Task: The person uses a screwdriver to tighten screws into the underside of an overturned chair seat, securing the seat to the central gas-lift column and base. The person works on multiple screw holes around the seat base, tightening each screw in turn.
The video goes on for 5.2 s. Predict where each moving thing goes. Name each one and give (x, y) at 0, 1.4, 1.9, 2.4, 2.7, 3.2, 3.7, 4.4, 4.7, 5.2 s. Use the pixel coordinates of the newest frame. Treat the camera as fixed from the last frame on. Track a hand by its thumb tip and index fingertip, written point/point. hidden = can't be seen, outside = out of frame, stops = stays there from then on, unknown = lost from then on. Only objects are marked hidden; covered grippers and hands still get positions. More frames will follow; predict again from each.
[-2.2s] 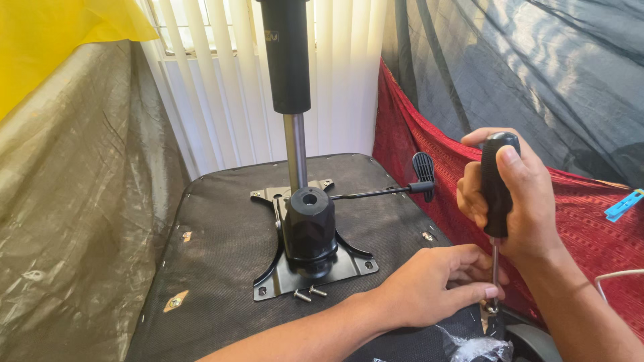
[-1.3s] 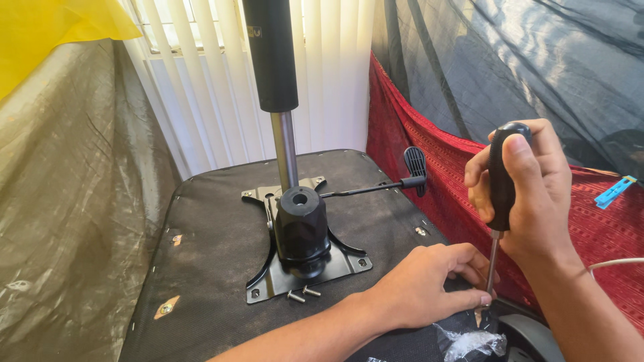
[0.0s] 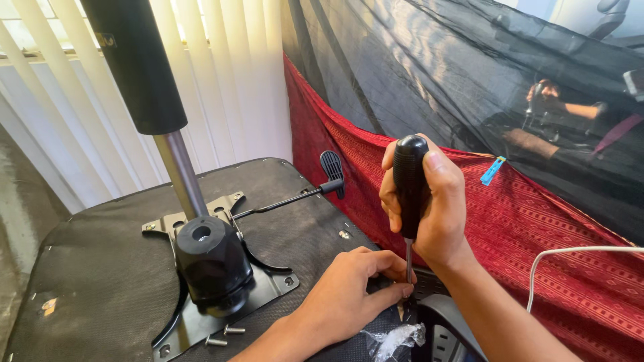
black-handled screwdriver: (411, 205) (408, 207) (413, 200) (402, 206) (407, 210) (395, 204) (400, 209) (407, 206) stops
left hand: (408, 293)/(410, 282) (403, 296)/(407, 281) (404, 290)/(410, 280) (405, 295)/(412, 281) (405, 291)/(413, 279) (403, 279)/(415, 276) (405, 286)/(410, 280) (404, 275)/(411, 274) stops
right hand: (436, 151)/(390, 166) (432, 153)/(389, 168) (419, 146)/(421, 152) (401, 156)/(401, 155) (423, 157)/(389, 166) (384, 155)/(395, 149) (398, 162)/(387, 164) (425, 136)/(390, 156) (426, 131)/(384, 162) (433, 128)/(387, 161)

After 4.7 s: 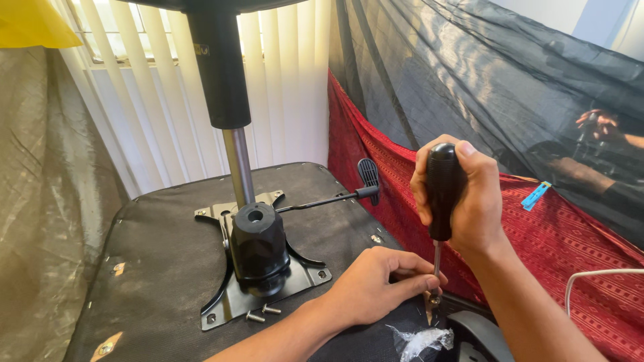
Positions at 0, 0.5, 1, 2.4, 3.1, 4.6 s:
black-handled screwdriver: (442, 210) (446, 211) (455, 210) (448, 208) (453, 210) (462, 214)
right hand: (467, 143)/(423, 169) (475, 140)/(426, 168) (483, 131)/(444, 159) (459, 132)/(445, 139) (471, 130)/(450, 152) (524, 126)/(474, 164)

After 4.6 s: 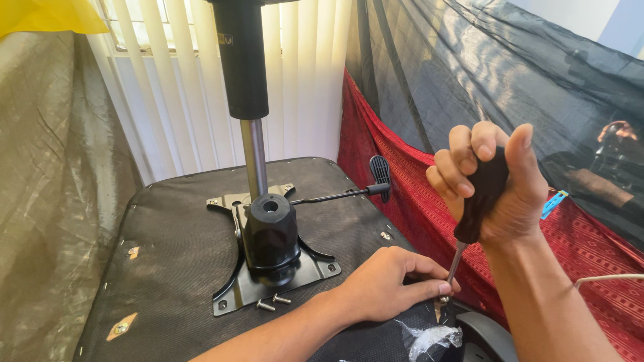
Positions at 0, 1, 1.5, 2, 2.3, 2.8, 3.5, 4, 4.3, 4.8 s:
black-handled screwdriver: (474, 214) (474, 217) (468, 210) (464, 206) (464, 210) (464, 207) (461, 202) (451, 201) (446, 201) (444, 200)
silver screw: (444, 300) (444, 299) (444, 293) (443, 291) (444, 290) (445, 290) (438, 287) stops
left hand: (447, 289)/(454, 286) (446, 290)/(453, 286) (444, 284)/(450, 281) (443, 281)/(447, 277) (444, 281)/(450, 276) (443, 283)/(447, 277) (438, 279)/(444, 275) (436, 280)/(441, 276) (434, 277)/(439, 273) (433, 275)/(437, 272)
right hand: (542, 128)/(489, 165) (489, 138)/(486, 168) (478, 129)/(470, 162) (475, 128)/(471, 157) (474, 135)/(473, 162) (476, 128)/(467, 153) (475, 121)/(463, 146) (474, 129)/(449, 140) (479, 119)/(440, 151) (468, 141)/(440, 143)

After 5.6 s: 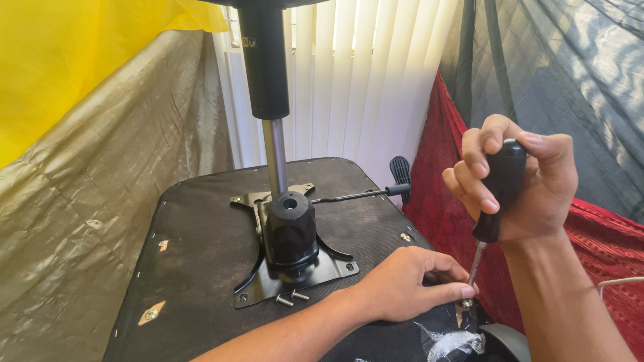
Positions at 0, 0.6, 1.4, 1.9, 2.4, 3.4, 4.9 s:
black-handled screwdriver: (492, 213) (500, 212) (486, 211) (488, 218) (502, 230) (503, 232) (502, 210)
right hand: (536, 135)/(500, 157) (546, 128)/(518, 162) (528, 111)/(492, 163) (520, 135)/(509, 183) (529, 183)/(543, 201) (523, 180)/(543, 212) (547, 129)/(504, 139)

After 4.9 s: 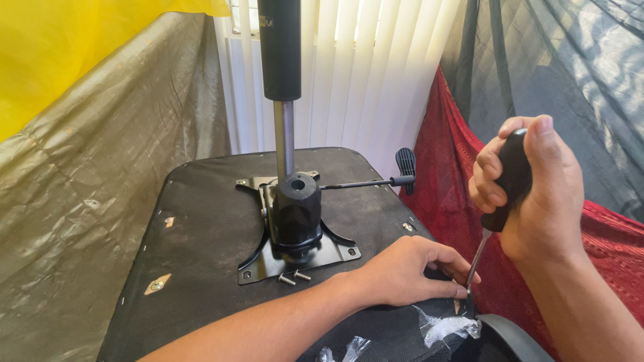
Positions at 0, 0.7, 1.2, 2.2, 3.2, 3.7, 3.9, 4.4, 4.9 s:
black-handled screwdriver: (502, 203) (535, 208) (536, 211) (529, 206) (520, 206) (506, 213) (502, 213) stops
left hand: (462, 295)/(474, 281) (466, 297)/(478, 280) (463, 298)/(473, 282) (466, 301)/(471, 287) (462, 297)/(473, 282) (459, 299)/(469, 291) (459, 300)/(471, 293) (464, 289)/(470, 287) (461, 282)/(467, 281)
right hand: (550, 124)/(507, 135) (620, 144)/(565, 157) (585, 135)/(559, 156) (556, 128)/(550, 152) (548, 127)/(542, 140) (526, 134)/(516, 149) (528, 135)/(512, 150) (536, 137)/(514, 146) (544, 137)/(516, 140)

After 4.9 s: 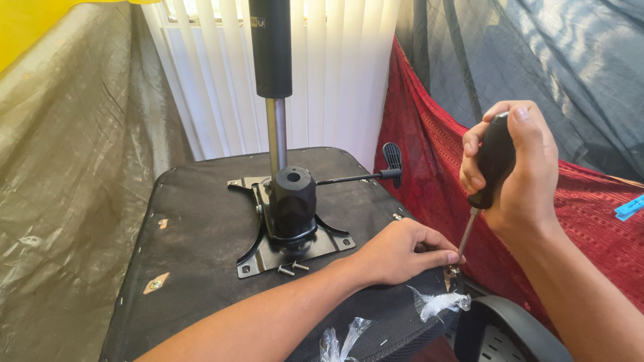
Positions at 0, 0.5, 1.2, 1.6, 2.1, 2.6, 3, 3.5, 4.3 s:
black-handled screwdriver: (487, 184) (483, 182) (487, 185) (481, 185) (487, 185) (479, 183) (471, 184) (465, 182) (479, 184)
right hand: (520, 112)/(496, 117) (491, 110)/(488, 116) (521, 115)/(481, 128) (514, 111)/(474, 127) (546, 104)/(492, 116) (535, 102)/(470, 125) (511, 108)/(460, 127) (483, 113)/(465, 122) (519, 116)/(479, 125)

